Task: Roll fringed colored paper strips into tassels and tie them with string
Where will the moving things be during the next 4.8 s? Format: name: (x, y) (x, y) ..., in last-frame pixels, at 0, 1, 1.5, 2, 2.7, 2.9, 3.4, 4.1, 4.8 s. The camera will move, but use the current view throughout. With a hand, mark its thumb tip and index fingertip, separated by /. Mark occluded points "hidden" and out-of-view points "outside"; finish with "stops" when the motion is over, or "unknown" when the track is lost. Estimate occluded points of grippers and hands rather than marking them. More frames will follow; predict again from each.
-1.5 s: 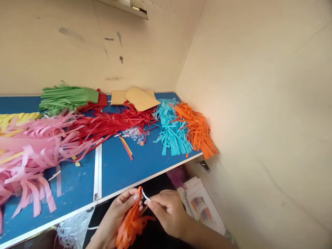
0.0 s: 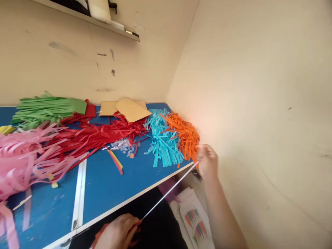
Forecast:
white string: (170, 190) (178, 169) stops
right hand: (197, 146)/(189, 151) (161, 121)/(162, 122) (161, 126)/(161, 128) (157, 133)/(162, 133) (160, 129)/(160, 126) (161, 134)/(160, 130) (161, 127)/(160, 126) (160, 139)/(161, 141) (162, 133)/(161, 129)

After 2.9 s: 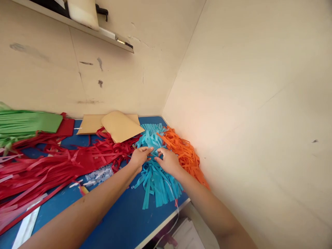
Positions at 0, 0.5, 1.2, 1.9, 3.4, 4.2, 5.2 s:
light blue fringed paper sheet: (155, 154) (154, 153) (155, 153) (154, 152) (156, 150) (155, 147) (143, 150)
left hand: (152, 146)/(152, 147) (154, 147)/(154, 148) (150, 147)/(150, 148) (153, 149)/(153, 150) (151, 146)/(153, 147) (152, 150)/(153, 147) (135, 151)/(135, 124)
right hand: (155, 158)/(155, 153) (155, 149)/(155, 148) (154, 165)/(155, 167) (157, 157)/(156, 151) (157, 147)/(155, 150) (167, 141)/(166, 141) (138, 138)/(132, 135)

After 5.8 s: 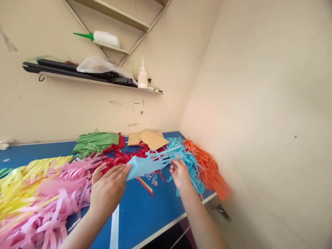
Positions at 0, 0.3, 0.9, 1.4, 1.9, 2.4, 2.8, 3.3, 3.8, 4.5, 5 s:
light blue fringed paper sheet: (141, 166) (134, 175) (137, 216) (139, 219) (148, 216) (148, 210) (148, 211) (147, 212) (148, 209) (149, 206) (148, 205)
left hand: (126, 175)/(134, 167) (121, 184)/(125, 177) unknown
right hand: (169, 161)/(169, 164) (127, 219)/(119, 212) (159, 180)/(154, 181) outside/(142, 217) (158, 230)/(151, 221) (158, 204)/(162, 206) (158, 204)/(163, 207) (158, 204)/(164, 207) (159, 200)/(161, 194) (166, 206)/(159, 204) (156, 197)/(161, 200)

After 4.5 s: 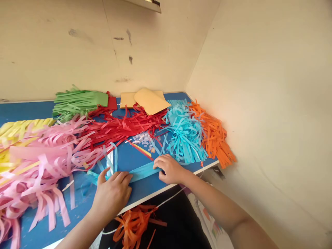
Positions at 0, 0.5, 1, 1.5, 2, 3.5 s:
left hand: (129, 181)/(132, 177) (132, 173)/(129, 178) (130, 172)/(133, 170) (137, 172)/(137, 174) (129, 181)/(129, 181) (136, 174)/(138, 173)
right hand: (161, 171)/(153, 170) (151, 163)/(156, 166) (156, 161)/(155, 159) (145, 169)/(147, 168) (156, 166)/(158, 165) (147, 167)/(149, 169)

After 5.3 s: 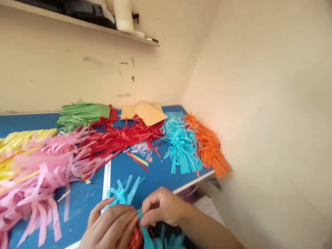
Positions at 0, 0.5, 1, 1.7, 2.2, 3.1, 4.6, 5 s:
white string: (196, 187) (196, 187) (196, 187) (196, 187) (196, 187) (196, 187) (172, 206) (150, 206)
light blue fringed paper sheet: (140, 217) (136, 227) (134, 221) (133, 213) (129, 222) (131, 216) hidden (144, 231)
left hand: (134, 228)/(139, 218) (140, 224)/(143, 216) unknown
right hand: (138, 229)/(144, 222) (138, 218)/(144, 211) (161, 165)/(157, 165) (148, 205)/(148, 205) (144, 219)/(146, 213) (151, 209)/(147, 213) (181, 179)/(179, 185) (155, 210)/(156, 215)

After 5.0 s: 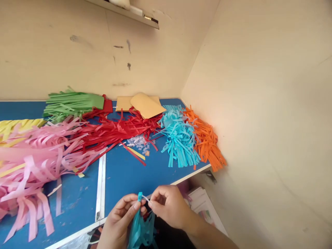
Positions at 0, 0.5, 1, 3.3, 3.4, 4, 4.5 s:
white string: (146, 199) (143, 204) (183, 171) (194, 154) stops
light blue fringed paper sheet: (140, 225) (139, 227) (106, 235) (129, 217) stops
red fringed paper sheet: (110, 131) (110, 131) (110, 131) (116, 175) (118, 176) (127, 178) (133, 171)
left hand: (140, 203)/(137, 198) (145, 208)/(141, 205) (147, 226)/(152, 219) (95, 194)/(111, 188) unknown
right hand: (151, 202)/(152, 207) (140, 206)/(141, 209) (209, 130)/(209, 134) (193, 133)/(188, 130) (186, 156)/(187, 149) (140, 180)/(141, 180) (141, 169)/(143, 172)

